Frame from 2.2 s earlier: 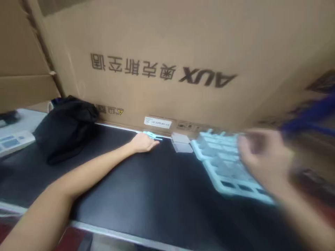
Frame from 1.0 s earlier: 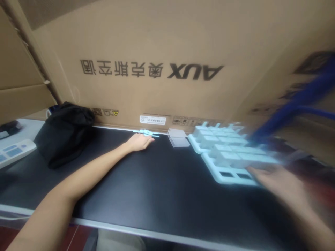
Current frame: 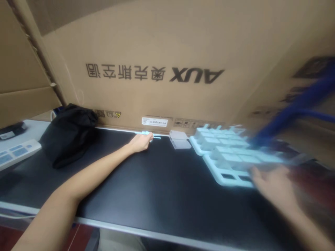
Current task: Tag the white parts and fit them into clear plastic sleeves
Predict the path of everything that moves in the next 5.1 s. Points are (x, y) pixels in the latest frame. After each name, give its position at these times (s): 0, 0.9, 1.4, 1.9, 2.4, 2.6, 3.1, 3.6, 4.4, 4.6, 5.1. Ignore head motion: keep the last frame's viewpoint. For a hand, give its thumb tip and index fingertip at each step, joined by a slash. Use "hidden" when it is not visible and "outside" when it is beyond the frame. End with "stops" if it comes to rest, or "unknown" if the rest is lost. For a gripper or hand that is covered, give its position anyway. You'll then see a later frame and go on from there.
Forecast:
clear plastic sleeve: hidden (174, 149) (172, 156) (165, 152) (182, 145) (185, 143) (182, 139) (178, 140) (181, 140) (179, 140) (178, 140)
light blue stick lid: hidden (170, 144) (168, 151) (152, 146) (152, 142) stops
left hand: (149, 138)/(151, 138) (177, 136)/(174, 140) (146, 128)/(147, 126) (146, 132)/(144, 132) (144, 144)/(149, 143) (145, 143)/(148, 142) stops

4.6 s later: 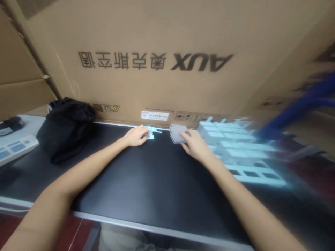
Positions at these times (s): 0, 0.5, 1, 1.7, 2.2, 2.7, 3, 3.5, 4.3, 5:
light blue nine-slot tray: (248, 169) (248, 169) (248, 169) (248, 169) (248, 169) (248, 169) (240, 165) (238, 166) (240, 165) (206, 181)
left hand: (145, 137)/(148, 137) (145, 137)/(147, 138) (145, 137)/(147, 138) (145, 137)/(147, 138) (145, 136)/(147, 138) (143, 133)/(145, 134) (143, 133)/(145, 133) (143, 133)/(145, 134) (145, 135)/(147, 136) (183, 174)/(181, 170)
right hand: (183, 142)/(179, 134) (178, 141)/(180, 134) (174, 140)/(182, 134) (177, 141)/(182, 133) (179, 138)/(186, 130) unknown

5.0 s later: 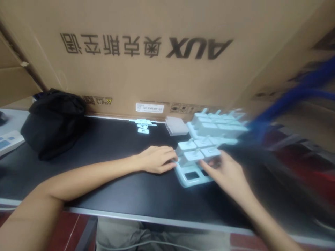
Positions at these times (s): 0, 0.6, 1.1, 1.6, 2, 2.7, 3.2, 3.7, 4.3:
clear plastic sleeve: (210, 160) (208, 160) (220, 158) (201, 109) (160, 115) (151, 117) (146, 119) (166, 115) (176, 126)
light blue stick lid: (210, 151) (210, 153) (223, 150) (202, 98) (156, 114) (147, 118) (141, 120) (137, 128) hidden
left hand: (177, 166)/(175, 162) (174, 164)/(177, 161) (172, 162)/(175, 161) (131, 120)/(132, 120) (130, 122)/(131, 120) (133, 119)/(133, 119) (136, 118)/(134, 120) (137, 133)/(138, 128) (135, 125)/(137, 123)
right hand: (199, 159)/(211, 159) (198, 159)/(208, 163) (205, 155)/(217, 161) (186, 114)/(196, 96) (157, 123)/(159, 111) (148, 125)/(151, 115) (143, 124)/(146, 114) (163, 122)/(162, 113) (182, 132)/(177, 122)

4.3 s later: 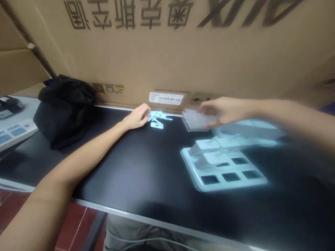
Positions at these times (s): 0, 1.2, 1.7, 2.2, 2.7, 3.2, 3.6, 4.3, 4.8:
light blue nine-slot tray: (222, 168) (222, 168) (222, 168) (222, 168) (222, 168) (222, 168) (222, 169) (215, 173) (212, 170)
clear plastic sleeve: (198, 120) (201, 132) (200, 132) (200, 133) (200, 134) stops
clear plastic sleeve: hidden hidden hidden hidden hidden hidden (253, 149) (239, 152) (237, 151)
light blue stick lid: hidden hidden hidden hidden hidden hidden (254, 141) (240, 144) (238, 144)
left hand: (146, 117)/(149, 115) (167, 136)/(165, 136) (167, 135)/(163, 136) (167, 135)/(163, 136) (166, 135)/(163, 137) (170, 139)/(168, 138) (186, 162)/(192, 146) (173, 150)/(179, 146) (160, 124)/(159, 122)
right hand: (204, 127)/(196, 115) (210, 137)/(204, 130) (206, 137)/(208, 127) (204, 138)/(209, 126) (203, 140)/(208, 126) (269, 91)/(264, 91) (241, 147)/(245, 130) (217, 152)/(236, 140) (219, 150)/(239, 142)

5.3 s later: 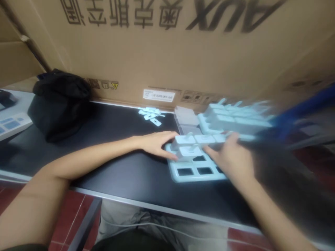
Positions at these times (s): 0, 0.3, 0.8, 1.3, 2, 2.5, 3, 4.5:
light blue nine-slot tray: (202, 163) (196, 164) (196, 162) (195, 161) (194, 160) (195, 160) (191, 167) (194, 169)
clear plastic sleeve: (220, 145) (216, 145) (216, 146) (216, 145) (215, 144) (216, 144) (205, 99) (165, 113)
light blue stick lid: (220, 138) (217, 138) (217, 139) (218, 138) (217, 137) (218, 137) (204, 90) (159, 117)
left hand: (175, 160)/(178, 143) (172, 152)/(178, 146) (173, 152)/(179, 145) (171, 149)/(175, 146) (170, 148)/(174, 146) (169, 148)/(173, 145) (168, 152)/(176, 147) (170, 153)/(174, 148)
right hand: (203, 144)/(224, 138) (199, 145)/(220, 139) (200, 145)/(216, 139) (200, 145)/(212, 152) (200, 144)/(212, 152) (200, 144)/(211, 151) (187, 107)/(198, 95) (166, 120)/(166, 112)

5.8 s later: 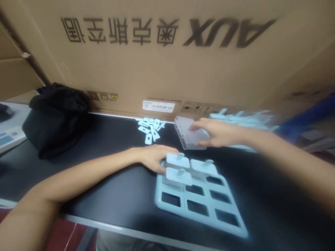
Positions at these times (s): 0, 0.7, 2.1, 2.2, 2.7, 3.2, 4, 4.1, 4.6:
light blue nine-slot tray: (198, 195) (182, 185) (185, 182) (185, 184) (190, 187) (191, 173) (190, 177) (190, 182) (191, 182)
clear plastic sleeve: (202, 176) (202, 176) (195, 165) (200, 162) (208, 128) (162, 121) (187, 116) (191, 115) (187, 119)
light blue stick lid: (204, 167) (204, 167) (192, 154) (199, 150) (202, 116) (159, 122) (158, 127) stops
left hand: (170, 174)/(181, 167) (162, 163)/(160, 152) (164, 163)/(165, 157) (163, 163)/(167, 158) (166, 166)/(169, 160) (167, 162)/(164, 155) (166, 164)/(164, 158) stops
right hand: (195, 144)/(189, 131) (197, 142)/(195, 133) (180, 163)/(185, 161) (183, 160)/(185, 158) (190, 126)/(194, 115) (157, 124)/(161, 113) unknown

